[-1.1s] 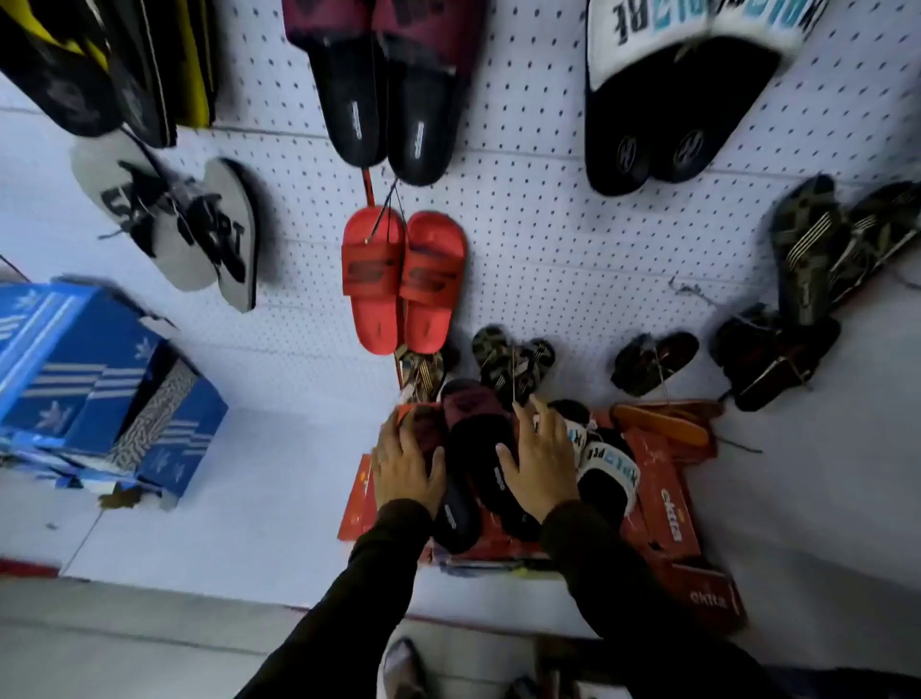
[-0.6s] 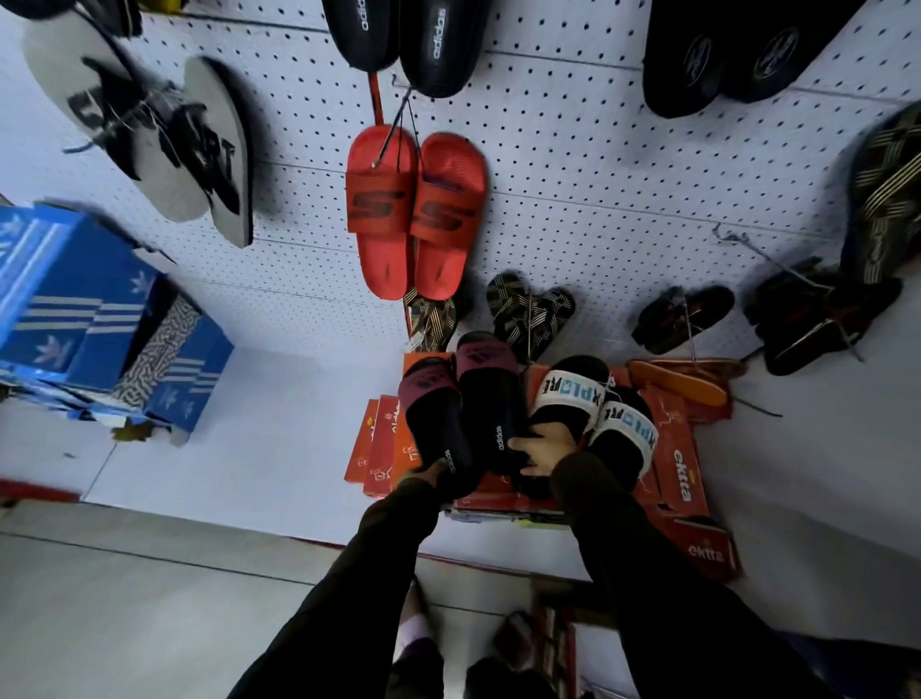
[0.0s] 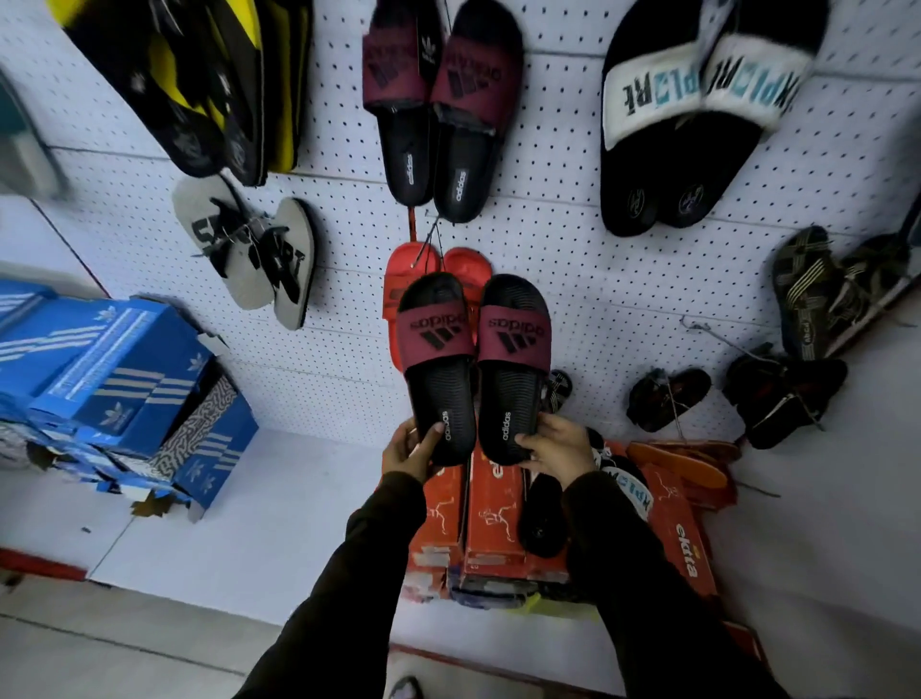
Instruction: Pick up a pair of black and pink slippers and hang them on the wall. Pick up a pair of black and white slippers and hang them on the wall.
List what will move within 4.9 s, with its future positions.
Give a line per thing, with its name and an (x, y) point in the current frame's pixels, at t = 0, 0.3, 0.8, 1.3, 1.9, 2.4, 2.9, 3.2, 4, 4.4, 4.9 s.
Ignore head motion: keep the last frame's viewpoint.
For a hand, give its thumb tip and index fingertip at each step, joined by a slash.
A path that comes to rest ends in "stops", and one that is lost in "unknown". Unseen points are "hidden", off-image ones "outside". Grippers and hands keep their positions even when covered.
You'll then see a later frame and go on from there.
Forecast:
pair of black and pink slippers: (475, 368) (469, 272) (427, 41) (415, 106) (426, 118) stops
pair of black and white slippers: (590, 493) (590, 493) (590, 493) (590, 493) (590, 493) (590, 493) (599, 493) (606, 499) (697, 331) (819, 143) (783, 94)
left hand: (440, 426)/(432, 420) (426, 341)/(421, 333) (366, 161)/(362, 152) (367, 182)/(358, 180) (387, 267)/(374, 257) (493, 426)/(489, 423) (553, 513)/(522, 498) (556, 521)/(537, 521) (613, 392)/(602, 381) (661, 255)/(647, 240) (663, 189)/(644, 184)
right hand: (514, 444)/(517, 420) (520, 361)/(526, 333) (505, 178)/(517, 146) (478, 205)/(489, 183) (481, 281)/(488, 259) (564, 441)/(577, 428) (597, 566)/(609, 560) (609, 567)/(608, 560) (696, 412)/(709, 383) (799, 273)/(828, 234) (787, 220)/(810, 184)

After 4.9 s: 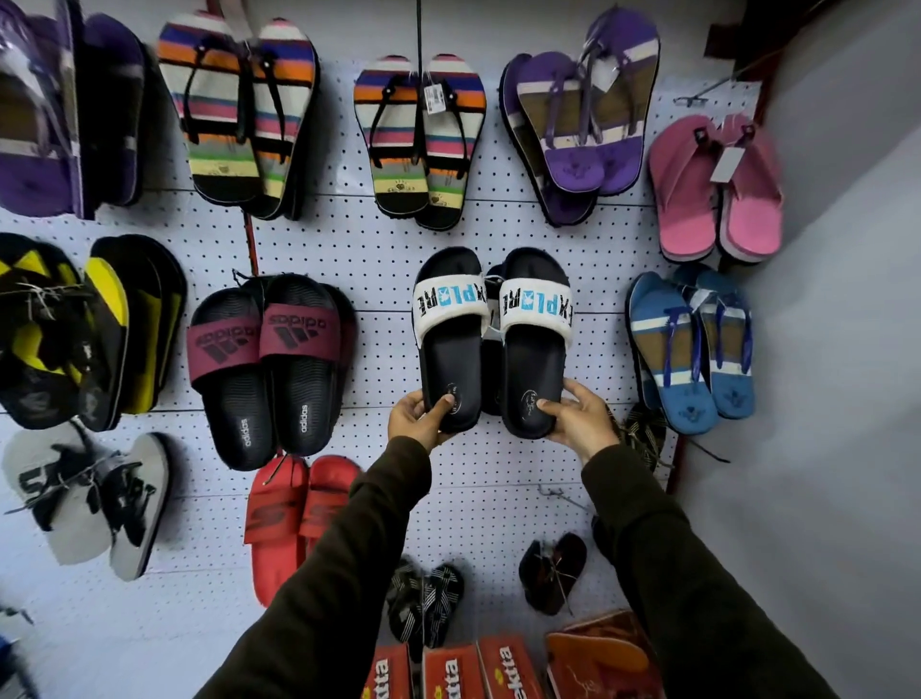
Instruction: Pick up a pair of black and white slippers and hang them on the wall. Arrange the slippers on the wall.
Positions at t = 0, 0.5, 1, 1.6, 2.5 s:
pair of black and white slippers: (492, 339) (484, 345) (482, 339) (459, 341) (444, 344)
left hand: (450, 397)/(442, 393) (453, 370)/(424, 337) (479, 365)/(471, 322) (350, 351)/(332, 306) (255, 377)/(247, 337)
right hand: (539, 407)/(551, 381) (532, 364)/(553, 327) (502, 357)/(514, 318) (393, 350)/(409, 308) (277, 374)/(284, 331)

